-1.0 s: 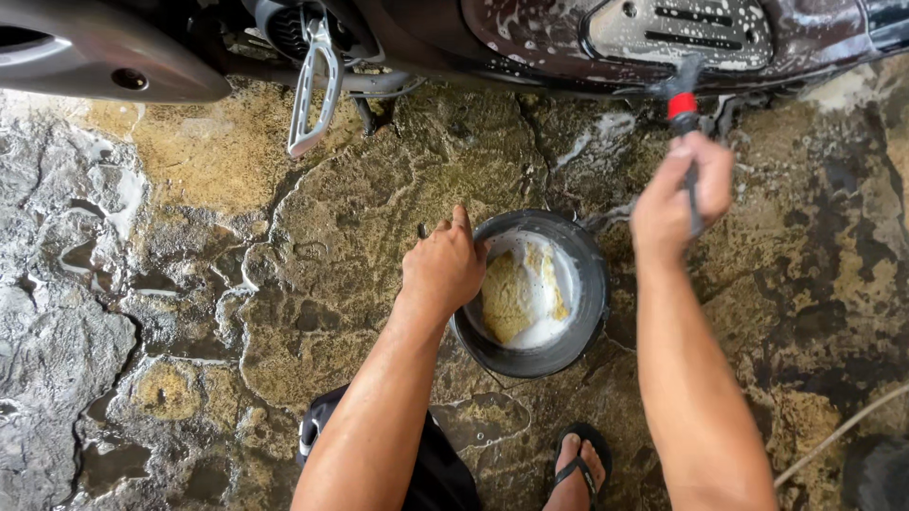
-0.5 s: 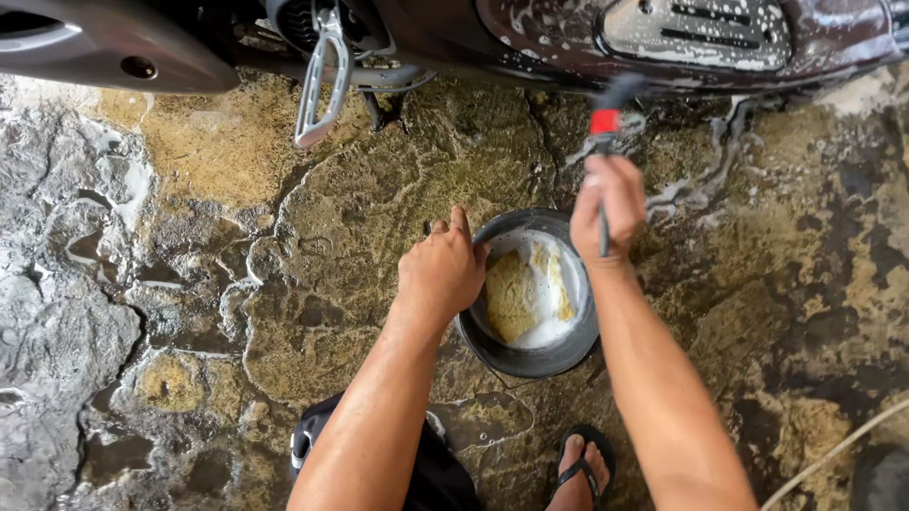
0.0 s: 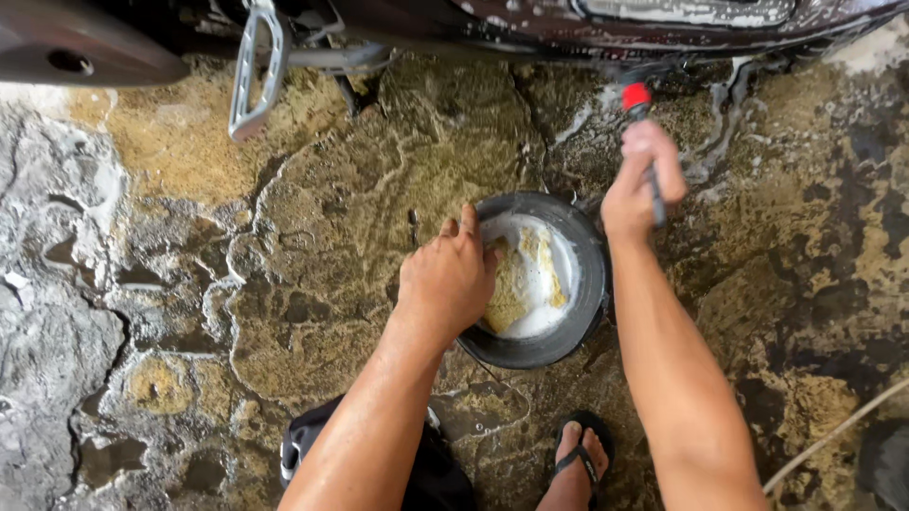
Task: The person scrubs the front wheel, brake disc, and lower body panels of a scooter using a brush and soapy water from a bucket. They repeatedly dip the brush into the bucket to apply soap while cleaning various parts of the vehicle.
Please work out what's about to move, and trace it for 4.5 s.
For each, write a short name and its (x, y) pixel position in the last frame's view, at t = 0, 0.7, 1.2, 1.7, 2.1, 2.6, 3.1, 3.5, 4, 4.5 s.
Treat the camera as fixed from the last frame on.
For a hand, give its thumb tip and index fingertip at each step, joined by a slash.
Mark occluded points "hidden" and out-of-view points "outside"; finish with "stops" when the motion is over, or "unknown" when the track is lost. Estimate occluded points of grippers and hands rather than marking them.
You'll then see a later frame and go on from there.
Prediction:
black detailing brush with red collar: (639, 116) (683, 116) (647, 122) (631, 114) (742, 121) (574, 116) (502, 109) (505, 109) (470, 110) (545, 114)
black bucket of soapy water with sponge: (528, 280) (534, 281) (525, 281) (521, 282) (525, 282) (471, 297) (440, 304) (425, 307) (432, 309) (437, 309)
left hand: (496, 255)/(465, 213) (499, 257)/(466, 216) (490, 256)/(456, 217) (468, 269)/(439, 233) (442, 275)/(446, 220) (391, 284)/(400, 235) (387, 281)/(369, 235) (372, 271)/(349, 228) (383, 273)/(359, 232) (400, 273)/(373, 230)
right hand: (650, 133)/(632, 127) (703, 143)/(695, 132) (661, 152)/(643, 148) (654, 134)/(641, 139) (752, 155)/(733, 140) (591, 139)/(582, 137) (526, 133)/(518, 130) (525, 141)/(513, 137) (497, 130)/(495, 123) (559, 138)/(557, 136)

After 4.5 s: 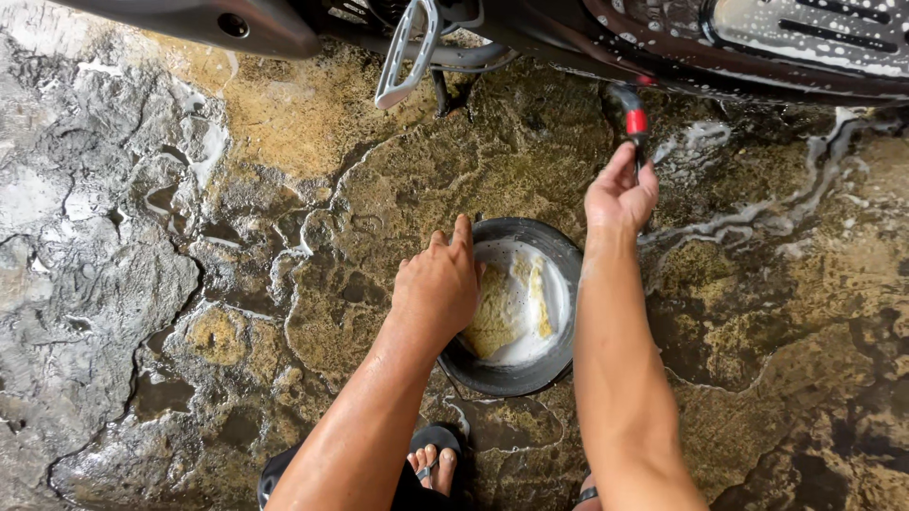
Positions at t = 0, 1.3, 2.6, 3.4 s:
black detailing brush with red collar: (636, 136) (707, 161) (576, 101) (625, 19)
left hand: (479, 265)/(458, 220) (499, 248)/(480, 210) (494, 237)/(473, 203) (491, 239)/(471, 206)
right hand: (648, 161)/(646, 160) (717, 198)/(705, 192) (587, 145)/(575, 137) (633, 67)/(621, 57)

